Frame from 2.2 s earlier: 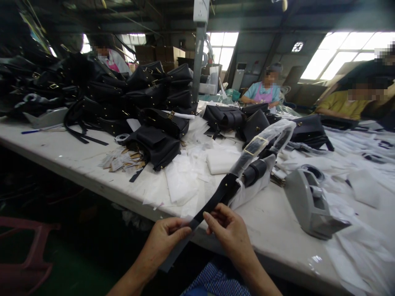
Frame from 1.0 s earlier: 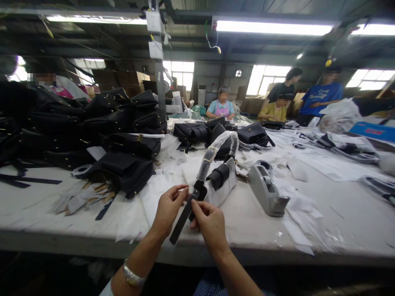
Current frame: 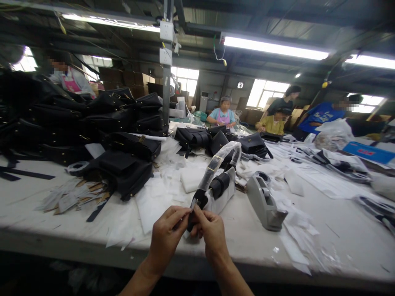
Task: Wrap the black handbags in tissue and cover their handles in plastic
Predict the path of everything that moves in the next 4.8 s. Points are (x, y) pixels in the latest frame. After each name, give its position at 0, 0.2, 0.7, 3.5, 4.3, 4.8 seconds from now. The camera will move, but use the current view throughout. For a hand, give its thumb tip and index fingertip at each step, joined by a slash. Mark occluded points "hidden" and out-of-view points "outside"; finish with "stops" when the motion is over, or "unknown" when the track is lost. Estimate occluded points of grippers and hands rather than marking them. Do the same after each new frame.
clear plastic strap sleeve: (189, 220) (190, 221) (193, 212) hidden (197, 230) (197, 234)
piece of clear tape: hidden hidden hidden (281, 212) (201, 211) (203, 212)
left hand: (189, 216)/(193, 212) (189, 218)/(195, 211) (190, 224)/(199, 213) unknown
right hand: (194, 205)/(190, 218) (195, 203)/(192, 218) (194, 205)/(190, 220) (283, 213)/(285, 217) (200, 215)/(202, 199) (206, 218)/(204, 205)

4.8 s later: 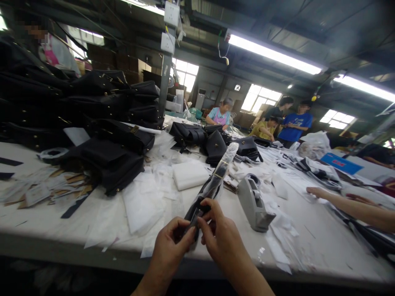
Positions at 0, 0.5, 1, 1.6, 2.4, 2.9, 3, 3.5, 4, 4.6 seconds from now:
black handbag with wrapped handle: (211, 187) (213, 187) (220, 190) (223, 194) (223, 196) (217, 197) (217, 198) (215, 193) (220, 181) (211, 185)
clear plastic strap sleeve: (191, 237) (183, 252) (188, 257) (189, 263) (189, 271) (180, 291) (178, 293) (178, 292) (183, 288) (163, 279)
piece of clear tape: (199, 214) (198, 217) (204, 223) (206, 228) (207, 232) (207, 232) (206, 232) (203, 226) hidden hidden
left hand: (198, 227)/(193, 233) (198, 229)/(193, 221) (205, 232)/(200, 228) (208, 236)/(200, 231) (211, 242)/(204, 242) (214, 243)/(209, 250) (213, 241)/(208, 249) (207, 236)/(200, 241) (206, 236)/(200, 239) (196, 231)/(190, 237)
right hand: (202, 220)/(200, 206) (202, 224)/(202, 207) (207, 232)/(211, 230) (213, 237)/(207, 237) (210, 240)/(207, 238) (204, 231)/(204, 236) (202, 230)/(203, 236) (215, 237)/(209, 238) (196, 226)/(196, 227) (205, 230)/(193, 231)

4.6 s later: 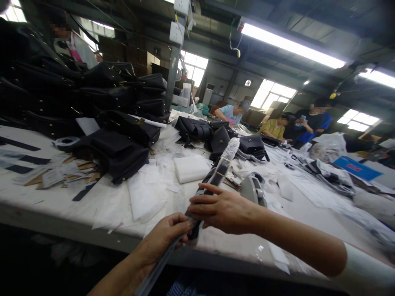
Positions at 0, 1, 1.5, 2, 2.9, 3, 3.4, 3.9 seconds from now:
black handbag with wrapped handle: (213, 179) (245, 198) (212, 185) (212, 181) (215, 181) (215, 180) (215, 183) (218, 184)
clear plastic strap sleeve: (162, 263) (317, 256) hidden hidden hidden hidden hidden hidden
clear plastic strap sleeve: hidden hidden hidden hidden hidden hidden (172, 140) (157, 163)
left hand: (195, 223)/(189, 228) (180, 182)/(178, 174) (185, 208)/(181, 190) (199, 211)/(198, 210) (165, 153)/(162, 150) unknown
right hand: (204, 222)/(193, 222) (251, 122)/(252, 127) (241, 125)/(234, 122) (229, 140)/(224, 134) (196, 202)/(186, 213) (196, 202)/(186, 214) (193, 211)/(183, 215) (193, 213)/(186, 215)

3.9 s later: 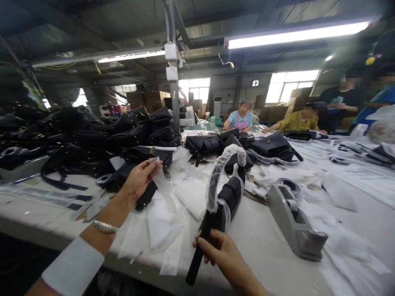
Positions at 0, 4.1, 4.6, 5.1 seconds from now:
left hand: (160, 163)/(158, 162) (187, 171)/(185, 169) (186, 166)/(184, 166) (176, 178)/(171, 170)

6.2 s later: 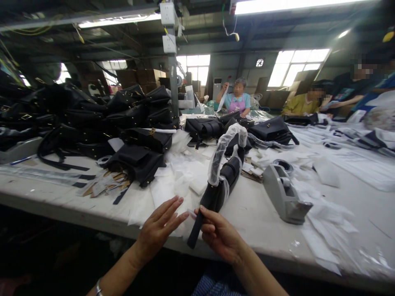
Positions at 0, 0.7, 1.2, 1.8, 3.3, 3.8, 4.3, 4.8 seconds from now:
clear plastic strap sleeve: (180, 224) (167, 252) (171, 272) (173, 276) (201, 217) (196, 218) (199, 202) (204, 193)
left hand: (172, 218)/(188, 214) (176, 215)/(179, 216) (181, 237)/(177, 247) (183, 249)/(180, 253) (209, 191)/(208, 189) (201, 186)/(201, 184) (202, 197)/(203, 194) (202, 202)/(211, 194)
right hand: (202, 207)/(196, 213) (202, 210)/(197, 221) (204, 212)/(197, 217) (200, 210)/(194, 213) (211, 203)/(205, 202) (207, 192)/(204, 201) (207, 190)/(205, 203) (208, 187)/(204, 200)

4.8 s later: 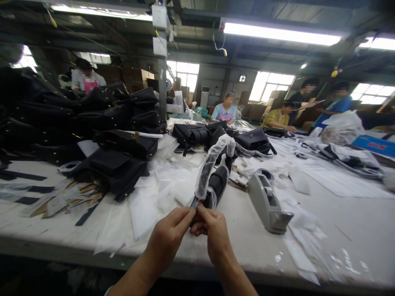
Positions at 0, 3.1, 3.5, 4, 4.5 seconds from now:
clear plastic strap sleeve: (192, 210) hidden (189, 228) (191, 221) (200, 227)
piece of clear tape: hidden (270, 226) (198, 206) (200, 204) (208, 213)
right hand: (197, 203)/(191, 217) (270, 223)/(269, 226) (197, 214)/(203, 202) (197, 206)/(208, 206) (208, 218)/(217, 216)

